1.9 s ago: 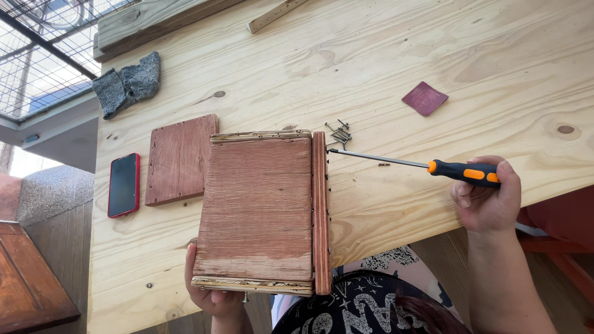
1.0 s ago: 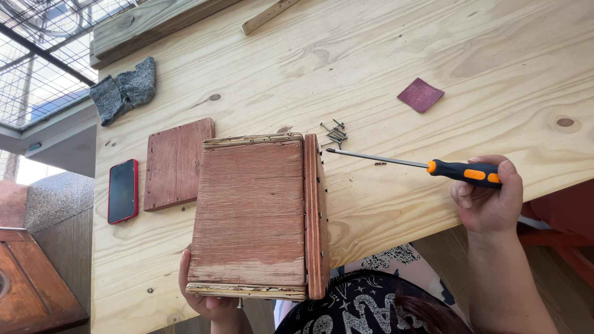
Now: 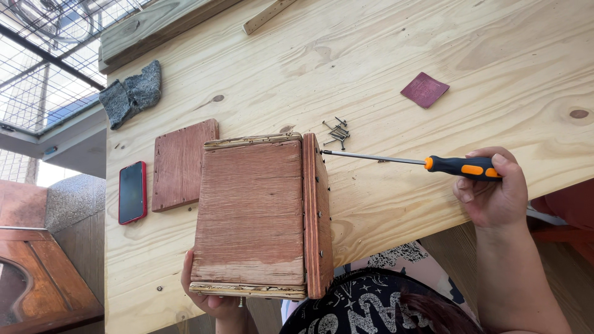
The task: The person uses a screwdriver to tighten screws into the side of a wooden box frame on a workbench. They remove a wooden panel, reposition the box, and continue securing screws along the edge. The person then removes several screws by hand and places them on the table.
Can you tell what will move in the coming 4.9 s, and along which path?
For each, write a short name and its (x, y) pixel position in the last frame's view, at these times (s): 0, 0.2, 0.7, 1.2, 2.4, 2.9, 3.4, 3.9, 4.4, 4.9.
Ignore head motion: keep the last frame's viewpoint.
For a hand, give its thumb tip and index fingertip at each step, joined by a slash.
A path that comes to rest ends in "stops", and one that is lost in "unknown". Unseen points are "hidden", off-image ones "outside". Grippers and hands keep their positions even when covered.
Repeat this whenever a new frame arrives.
black and orange screwdriver: (432, 163) (433, 163) (437, 164) (436, 170) (437, 166) (436, 166) (434, 162) (434, 160) (439, 153) (439, 154)
left hand: (213, 302)/(190, 257) (205, 312)/(187, 261) (211, 176)/(191, 123) (274, 171)/(259, 134) stops
right hand: (494, 159)/(472, 159) (495, 158)/(472, 158) (500, 159)/(478, 160) (510, 153)/(477, 160) (505, 159)/(480, 160) (502, 157)/(476, 159) (512, 147)/(468, 152) (522, 161)/(479, 150) (491, 150)/(485, 140) (508, 155)/(482, 136)

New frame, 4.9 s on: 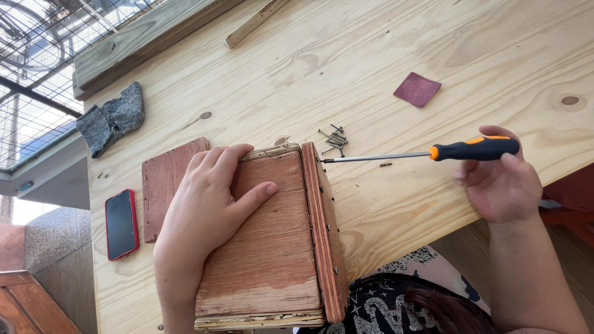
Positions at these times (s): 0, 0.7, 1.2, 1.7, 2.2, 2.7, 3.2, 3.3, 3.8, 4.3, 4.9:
black and orange screwdriver: (438, 153) (438, 157) (439, 156) (435, 164) (432, 160) (430, 163) (432, 161) (431, 159) (431, 162) (428, 162) (431, 155)
left hand: (271, 186)/(251, 150) (274, 185)/(255, 151) (275, 186)/(256, 152) (276, 186)/(257, 152) (274, 186)/(255, 152) (273, 185)/(253, 151) (278, 190)/(255, 154) (278, 189)/(255, 154) (276, 192)/(252, 155) (275, 194)/(248, 160) (274, 194)/(246, 171)
right hand: (509, 149)/(480, 132) (516, 143)/(479, 135) (524, 140)/(480, 140) (506, 148)/(481, 152) (494, 146)/(474, 139) (493, 152)/(480, 136) (511, 145)/(480, 136) (516, 134)/(471, 140) (498, 135)/(472, 145) (461, 154)/(468, 168) (456, 135)/(459, 154)

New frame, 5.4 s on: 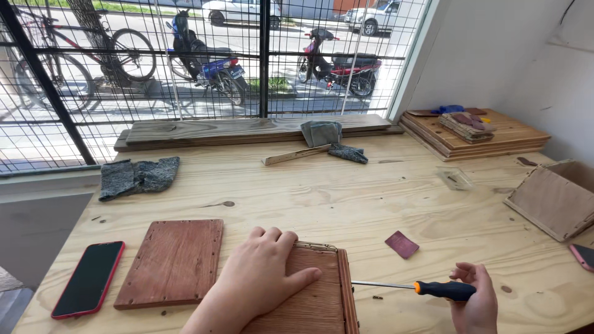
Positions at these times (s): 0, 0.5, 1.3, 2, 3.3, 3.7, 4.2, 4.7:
black and orange screwdriver: (420, 288) (420, 293) (422, 295) (422, 295) (434, 304) (429, 298) (431, 297) (430, 290)
reddish plywood box: (297, 302) (296, 299) (295, 304) (297, 313) (305, 312) stops
left hand: (320, 273)/(291, 251) (318, 270)/(292, 248) (315, 267)/(292, 243) (318, 269)/(293, 245) (316, 269)/(299, 241) stops
right hand: (482, 266)/(460, 267) (480, 283)/(463, 286) (476, 302)/(465, 288) (479, 297)/(460, 284) (493, 310)/(476, 304) (484, 304)/(468, 299) (489, 304)/(471, 298) (488, 296)/(470, 286)

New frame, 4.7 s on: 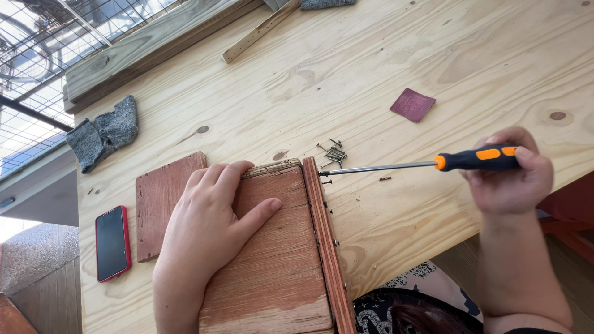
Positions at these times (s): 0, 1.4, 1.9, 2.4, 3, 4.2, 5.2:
black and orange screwdriver: (441, 162) (447, 138) (443, 142) (445, 145) (446, 146) (462, 201) (457, 201)
reddish plywood box: (271, 250) (260, 258) (255, 262) (255, 262) (253, 261) (265, 258) (253, 268)
left hand: (276, 202)/(251, 171) (272, 272)/(251, 188) (329, 313)/(339, 278) (322, 306)/(331, 275) (322, 304)/(329, 276) outside/(333, 270) (312, 309)/(329, 277)
right hand: (521, 151)/(495, 143) (549, 112)/(486, 100) (529, 119)/(484, 100) (539, 119)/(484, 107) (539, 120)/(480, 107) (550, 191)/(516, 183) (560, 195)/(529, 182)

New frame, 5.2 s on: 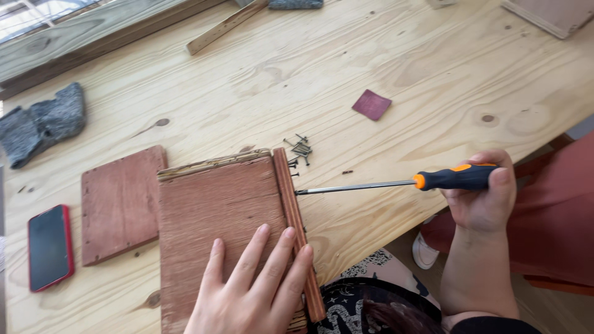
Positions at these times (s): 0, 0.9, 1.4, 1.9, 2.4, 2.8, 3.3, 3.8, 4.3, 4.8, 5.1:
black and orange screwdriver: (420, 182) (409, 166) (405, 172) (420, 144) (416, 150) (407, 157) (401, 162) (418, 147) (425, 146) (411, 151) (417, 151)
left hand: (294, 280)/(310, 249) (301, 276)/(316, 247) (297, 275)/(316, 242) (305, 291)/(312, 241) (295, 284)/(310, 241) (300, 289)/(311, 243) (300, 283)/(312, 243) (296, 276)/(311, 243) (297, 287)/(308, 240) (295, 280)/(308, 242) (292, 282)/(306, 241)
right hand: (502, 171)/(478, 163) (431, 144)/(454, 171) (415, 151)/(417, 177) (500, 77)/(463, 100) (468, 116)/(448, 122) (434, 134)/(431, 156) (414, 139)/(426, 157) (516, 96)/(481, 88) (489, 130)/(465, 115) (487, 121)/(455, 124) (483, 132)/(457, 123)

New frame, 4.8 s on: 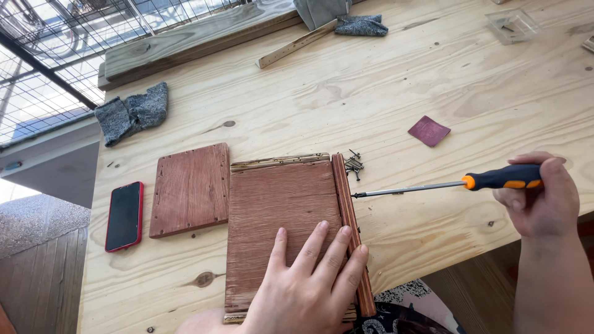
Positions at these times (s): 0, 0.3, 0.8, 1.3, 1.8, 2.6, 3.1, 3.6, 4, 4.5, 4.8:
black and orange screwdriver: (469, 182) (476, 182) (479, 190) (496, 206) (484, 228) (497, 228) (498, 240) (496, 233) (495, 232) (491, 230) (487, 220)
left hand: (347, 283)/(363, 250) (345, 284)/(361, 249) (351, 303)/(355, 248) (344, 291)/(357, 249) (345, 297)/(360, 246) (342, 291)/(358, 248) stops
right hand: (560, 161)/(522, 161) (554, 172)/(525, 160) (569, 193)/(531, 166) (573, 201)/(543, 191) (564, 215)/(529, 211) (593, 223)/(562, 200) (590, 239)/(552, 220) outside/(552, 221) (585, 226)/(542, 216) (575, 223)/(537, 211) (579, 213)/(542, 191)

